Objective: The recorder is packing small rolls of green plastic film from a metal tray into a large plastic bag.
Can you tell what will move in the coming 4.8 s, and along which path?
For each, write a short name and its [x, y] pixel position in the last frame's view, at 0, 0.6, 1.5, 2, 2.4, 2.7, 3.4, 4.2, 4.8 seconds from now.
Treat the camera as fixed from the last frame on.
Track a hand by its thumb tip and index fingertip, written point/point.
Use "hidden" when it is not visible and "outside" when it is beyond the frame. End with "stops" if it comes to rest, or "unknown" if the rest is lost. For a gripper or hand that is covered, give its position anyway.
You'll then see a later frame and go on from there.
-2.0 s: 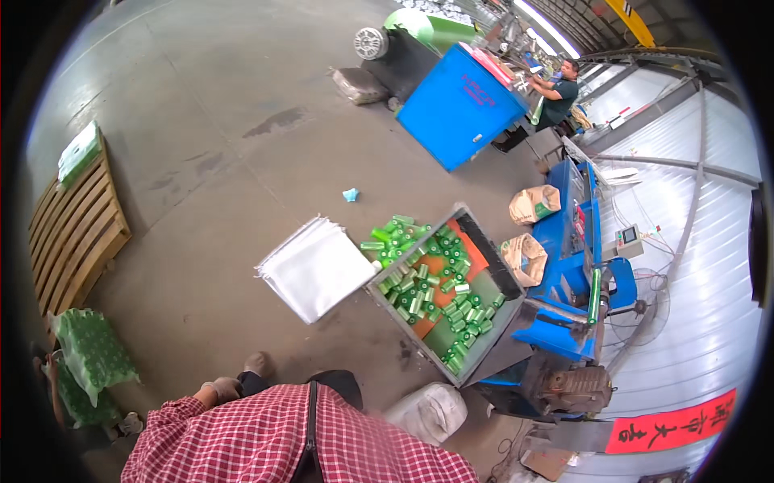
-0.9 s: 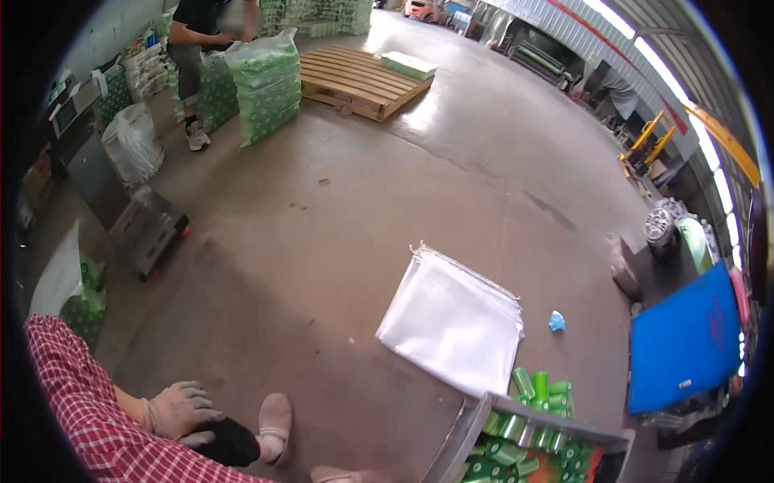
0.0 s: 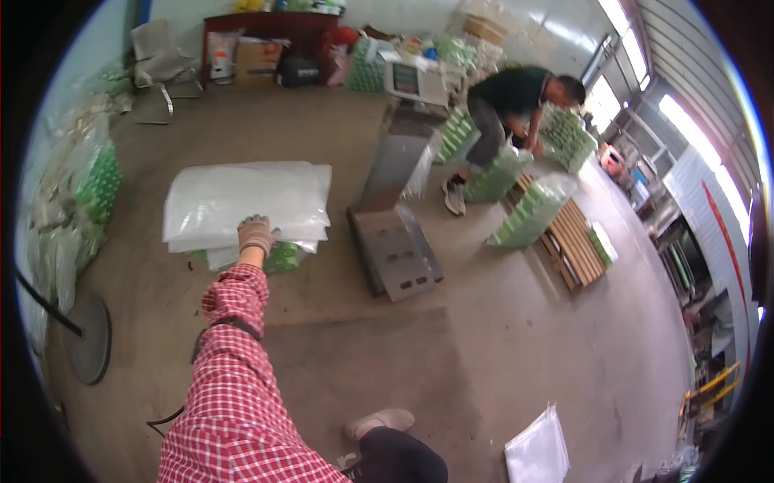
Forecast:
large clear plastic bag: [537, 450] [537, 450] [594, 461] outside outside outside outside outside outside
left hand: [272, 229]/[259, 220] [393, 448]/[405, 436] outside/[482, 472] outside unknown
right hand: outside [506, 474]/[510, 476] outside outside unknown

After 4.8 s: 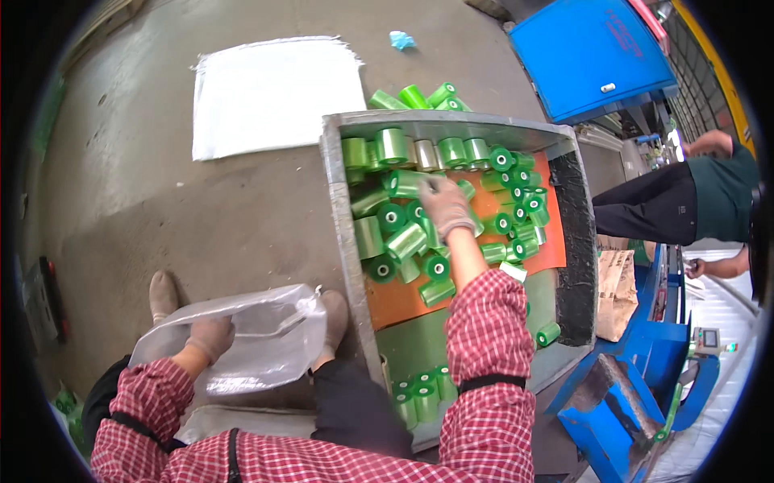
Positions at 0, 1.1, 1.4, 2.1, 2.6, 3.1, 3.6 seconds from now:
large clear plastic bag: [242, 342] [208, 337] [209, 333] [189, 327] [191, 333] [190, 329] [219, 330]
left hand: [228, 329]/[224, 320] [202, 366]/[198, 348] [193, 369]/[190, 352] [174, 369]/[171, 356] [178, 370]/[176, 361] [178, 371]/[176, 364] [194, 369]/[189, 357]
right hand: [412, 181]/[413, 179] [469, 294]/[482, 293] [478, 263]/[501, 257] [432, 322]/[441, 311] [479, 324]/[484, 325] [485, 312]/[486, 307] [479, 222]/[500, 215]

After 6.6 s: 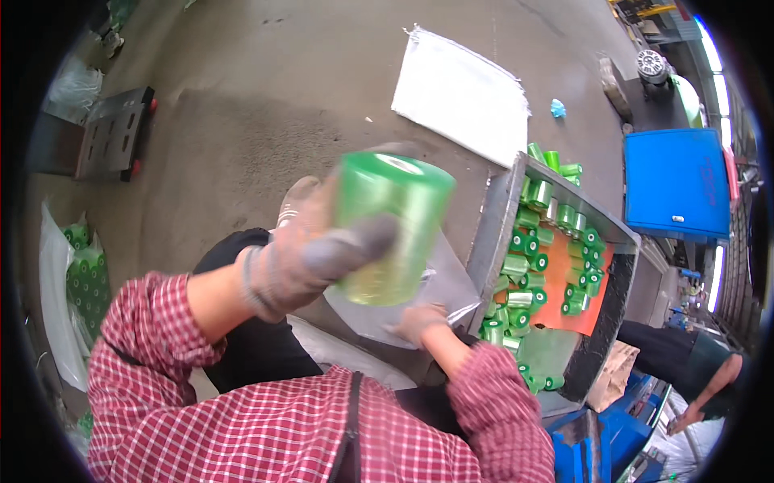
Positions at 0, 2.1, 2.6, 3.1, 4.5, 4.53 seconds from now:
large clear plastic bag: [405, 296] [389, 278] [362, 283] [362, 283] [390, 270] [398, 275]
green film roll: [389, 227] [403, 251] [403, 251] hidden hidden hidden
green film roll: hidden [410, 270] [450, 274] hidden hidden hidden
left hand: [392, 226]/[407, 170] [412, 332]/[412, 315] [474, 344]/[505, 331] [544, 317]/[565, 277] [337, 292]/[351, 239] [349, 291]/[363, 240]
right hand: [388, 324]/[411, 313] [392, 260]/[400, 268] [519, 267]/[517, 278] [486, 300]/[494, 297] [553, 315]/[569, 303] [546, 324]/[558, 317]

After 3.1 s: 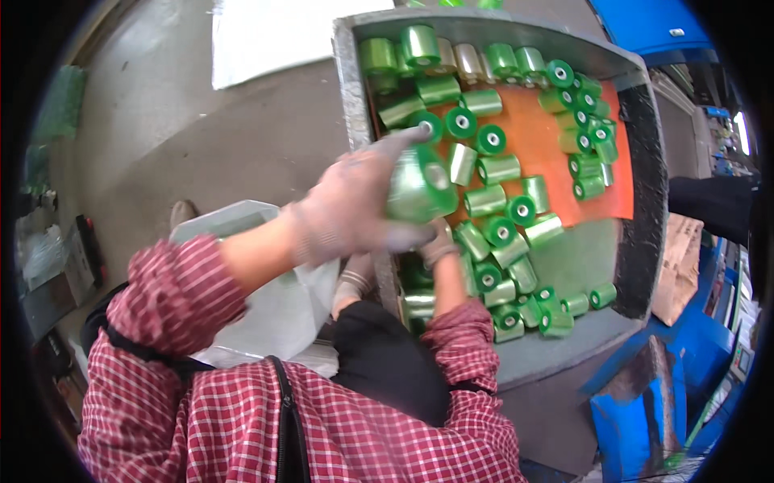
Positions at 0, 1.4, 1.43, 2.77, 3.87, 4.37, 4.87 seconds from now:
large clear plastic bag: [266, 290] [210, 281] [210, 286] [226, 279] stops
green film roll: hidden [381, 162] [381, 162] [381, 162] [393, 144] [217, 276] [222, 258]
green film roll: hidden hidden hidden hidden hidden [459, 129] [265, 251]
left hand: [422, 230]/[427, 135] [178, 324]/[162, 272] [174, 321]/[158, 273] [234, 340]/[233, 336] [344, 196]/[332, 89] [229, 344]/[189, 221] [230, 265]/[201, 239]
right hand: [405, 219]/[421, 206] [430, 223]/[473, 177] [456, 233]/[491, 205] [229, 293]/[260, 266] [408, 128]/[402, 126] [487, 144]/[479, 132] [243, 251]/[292, 240]

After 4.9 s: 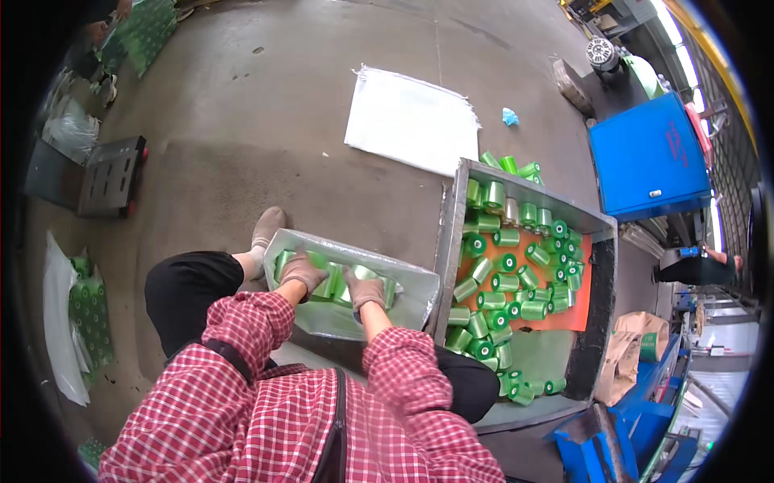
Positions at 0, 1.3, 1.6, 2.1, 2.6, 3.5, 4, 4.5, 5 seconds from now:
green film roll: hidden [492, 342] [487, 319] [326, 279] hidden hidden hidden hidden hidden
green film roll: hidden hidden hidden [521, 369] [301, 277] hidden hidden hidden hidden
green film roll: hidden hidden hidden hidden hidden [494, 294] [275, 264] stops
green film roll: hidden hidden hidden hidden hidden [551, 287] [413, 321] [355, 280] hidden
left hand: [331, 279]/[302, 246] [452, 317]/[492, 283] [474, 340]/[491, 297] [360, 286]/[339, 273] [264, 272]/[257, 250] [484, 318]/[476, 264] [325, 267]/[304, 242] [315, 291]/[323, 262] [341, 300]/[347, 266]
right hand: [347, 274]/[379, 284] [478, 343]/[496, 337] [468, 361]/[482, 349] [538, 367]/[519, 334] [300, 270]/[320, 277] [547, 298]/[533, 274] [428, 307]/[415, 296] [333, 278]/[352, 263] [399, 252]/[411, 235]

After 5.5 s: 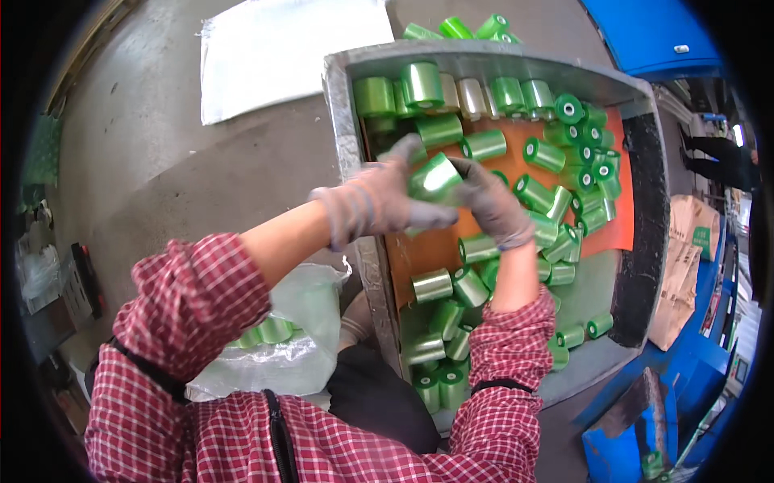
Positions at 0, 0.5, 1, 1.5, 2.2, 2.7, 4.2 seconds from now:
large clear plastic bag: [276, 338] [276, 338] [259, 334] [225, 340] [237, 357] [276, 295] [236, 350]
green film roll: [435, 181] [247, 333] hidden hidden hidden hidden hidden
green film roll: hidden [566, 317] [250, 315] hidden hidden hidden hidden
green film roll: hidden [398, 225] [414, 203] [423, 192] [259, 324] hidden hidden
green film roll: hidden hidden hidden hidden hidden [446, 297] [451, 277]
left hand: [445, 218]/[416, 157] [268, 359]/[241, 314] [272, 399]/[264, 387] [241, 371]/[243, 353] [153, 292]/[154, 279] [197, 272]/[212, 276] [182, 397]/[170, 358]
right hand: [452, 183]/[453, 159] [587, 342]/[567, 285] [226, 320]/[270, 294] [419, 199]/[441, 194] [258, 294]/[310, 271] [349, 283]/[361, 273] [428, 269]/[428, 276]

